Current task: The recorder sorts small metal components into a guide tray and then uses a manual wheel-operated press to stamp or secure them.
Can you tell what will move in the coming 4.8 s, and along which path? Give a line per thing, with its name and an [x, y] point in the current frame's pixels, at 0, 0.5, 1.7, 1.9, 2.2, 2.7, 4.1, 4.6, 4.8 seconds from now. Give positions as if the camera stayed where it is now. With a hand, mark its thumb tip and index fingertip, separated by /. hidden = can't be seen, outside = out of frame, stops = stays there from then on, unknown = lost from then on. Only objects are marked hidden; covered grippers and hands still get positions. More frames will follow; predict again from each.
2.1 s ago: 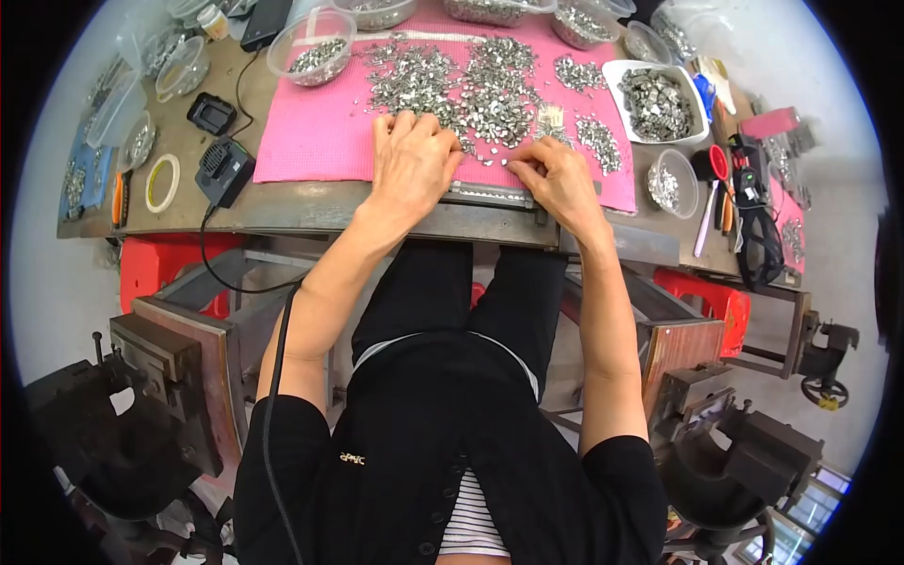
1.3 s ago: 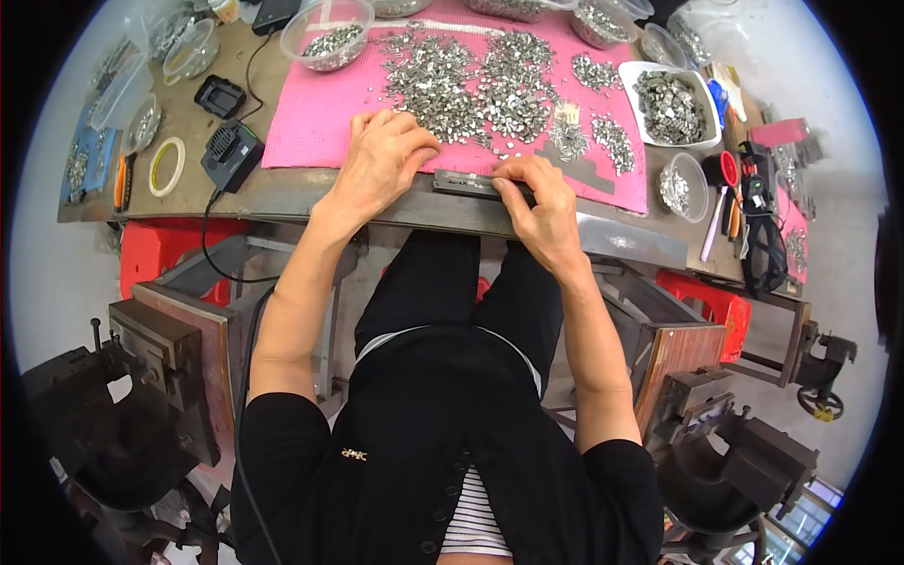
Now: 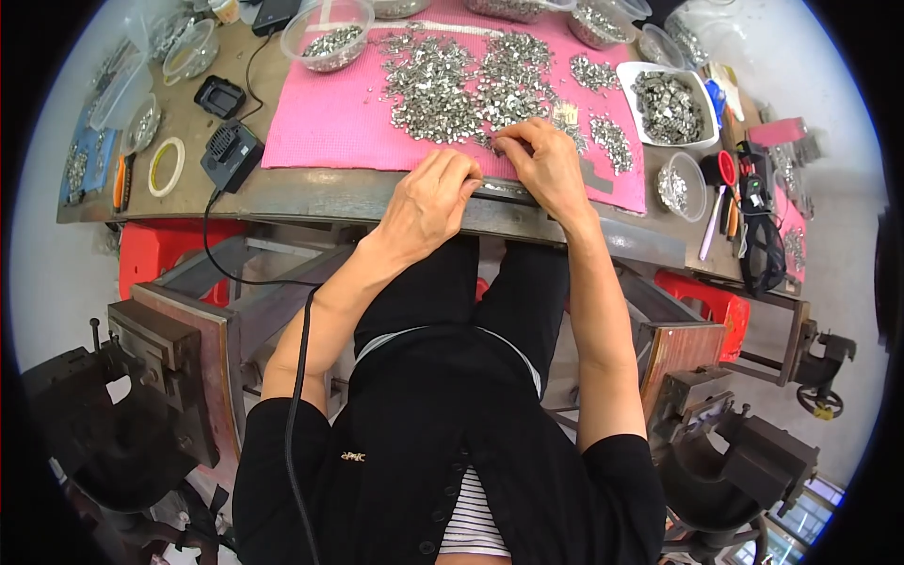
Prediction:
left hand: [472, 184]/[470, 176] [480, 184]/[473, 177] [479, 188]/[475, 178] [477, 187]/[474, 176] [472, 183]/[476, 171] [474, 185]/[475, 177] [471, 147]/[465, 142] [464, 151]/[461, 148] [464, 151]/[461, 146]
right hand: [500, 141]/[501, 133] [516, 152]/[517, 143] [509, 152]/[513, 144] [513, 165]/[517, 159] [501, 184]/[507, 177] [507, 167]/[510, 162] [512, 177]/[515, 172] [505, 190]/[509, 182] [507, 189]/[507, 182]

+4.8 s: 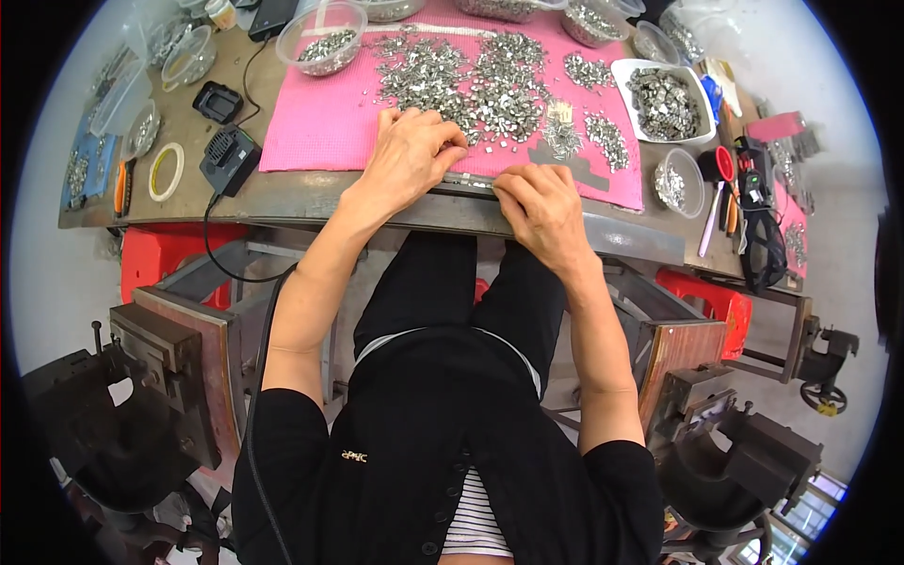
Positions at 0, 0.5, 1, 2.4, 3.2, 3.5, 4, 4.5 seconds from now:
long steel guide tray: [477, 185] [487, 188] [487, 188] [504, 192] [494, 190] [499, 191] [524, 214] [690, 400]
left hand: [460, 152]/[457, 147] [460, 151]/[455, 146] [462, 146]/[459, 142] [493, 197]/[498, 177] [490, 197]/[491, 169] [486, 199]/[483, 164] [479, 200]/[487, 172] [701, 367]/[716, 362]
right hand: [503, 190]/[503, 183] [495, 137]/[500, 132] [505, 137]/[509, 133] [483, 134]/[487, 130] [524, 192]/[524, 183] [533, 200]/[535, 179] [559, 270]/[588, 231] [669, 428]/[685, 438]

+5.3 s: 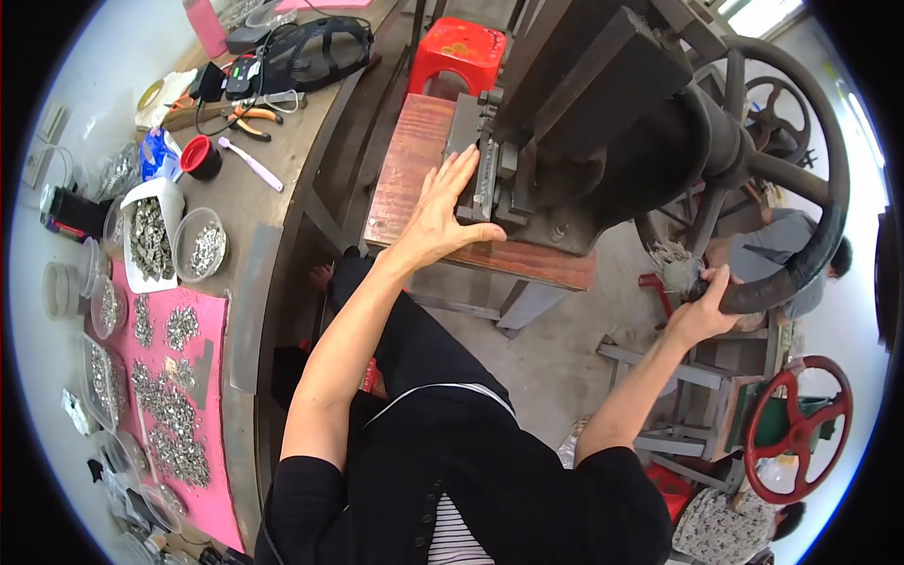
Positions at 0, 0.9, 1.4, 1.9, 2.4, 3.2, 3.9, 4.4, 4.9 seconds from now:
long steel guide tray: [486, 177] [500, 161] [493, 159] [487, 157] [504, 200] [237, 417] [226, 418] [228, 431] [226, 431]
left hand: [503, 240]/[474, 150] [516, 214]/[489, 132] unknown
right hand: [724, 267]/[727, 274] [777, 259]/[783, 260] [824, 167]/[822, 180] unknown

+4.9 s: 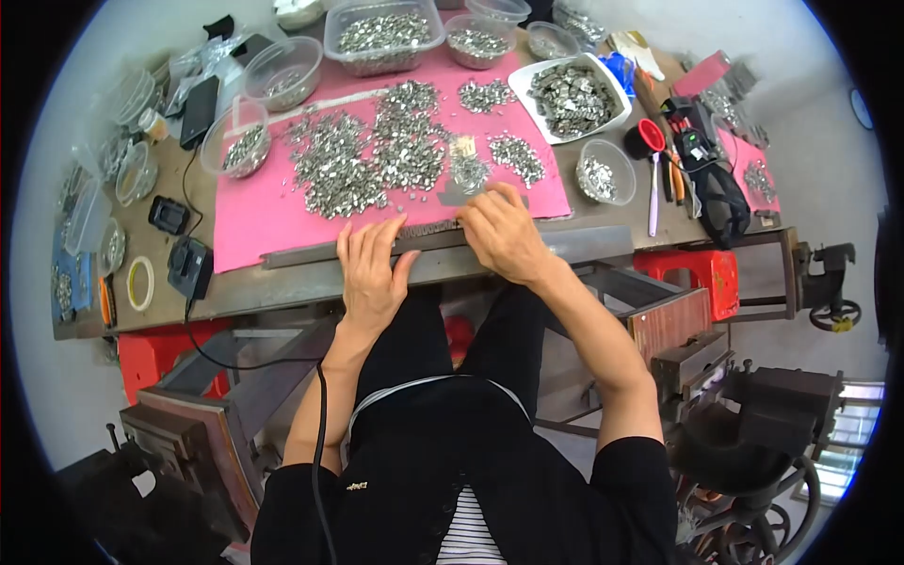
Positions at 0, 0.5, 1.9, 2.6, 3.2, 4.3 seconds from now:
long steel guide tray: [424, 236] [401, 239] [401, 239] [444, 233] [434, 234] [409, 233]
left hand: [413, 252]/[401, 215] [506, 189]/[508, 150] [502, 171]/[502, 163] [435, 226]/[435, 219] [443, 226]/[442, 212] [385, 252]/[369, 223]
right hand: [467, 223]/[461, 214] [531, 191]/[531, 172] [523, 193]/[525, 188] [474, 223]/[479, 214] [535, 198]/[537, 193] [448, 227]/[448, 221]

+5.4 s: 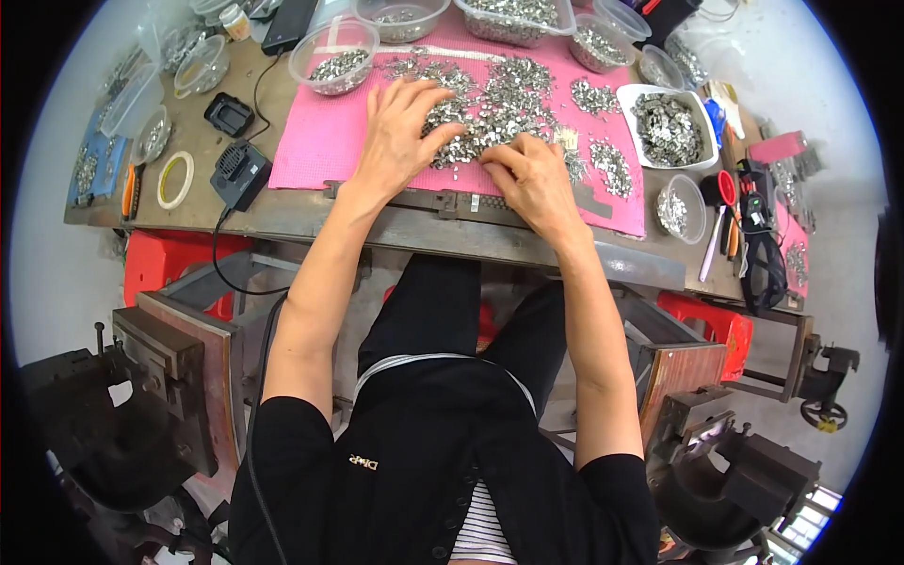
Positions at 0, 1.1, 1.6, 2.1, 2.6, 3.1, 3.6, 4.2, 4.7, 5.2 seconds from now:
black cable: [278, 301] [278, 301] [278, 301] [278, 301] [278, 301] [278, 301] [278, 301] [278, 301] [349, 324] [308, 317]
left hand: [459, 130]/[447, 93] [447, 174]/[441, 171] [444, 176]/[440, 171] [439, 172]/[441, 169] [440, 173]/[436, 171] [436, 168]/[435, 167] [433, 139]/[429, 134] [373, 17]/[376, 8] [398, 364]/[405, 367] [166, 210]/[168, 200]
right hand: [489, 165]/[486, 157] [482, 164]/[480, 159] [481, 165]/[478, 160] [476, 164]/[477, 160] [498, 204]/[507, 199] [495, 208]/[501, 201] [542, 210]/[546, 206] [541, 206]/[543, 201] [539, 204]/[542, 199] unknown

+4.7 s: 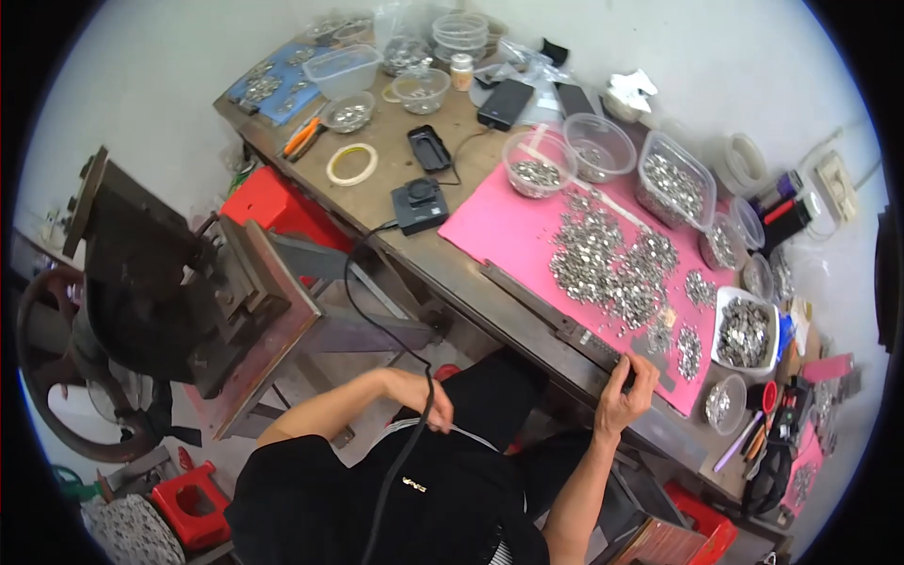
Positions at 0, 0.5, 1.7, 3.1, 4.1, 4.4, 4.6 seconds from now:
black cable: [428, 373] [394, 346] [478, 365] [423, 318] stops
left hand: [442, 427]/[443, 433] [335, 182]/[340, 175] [468, 380]/[458, 357] [566, 289]/[570, 283] [573, 301]/[575, 296] stops

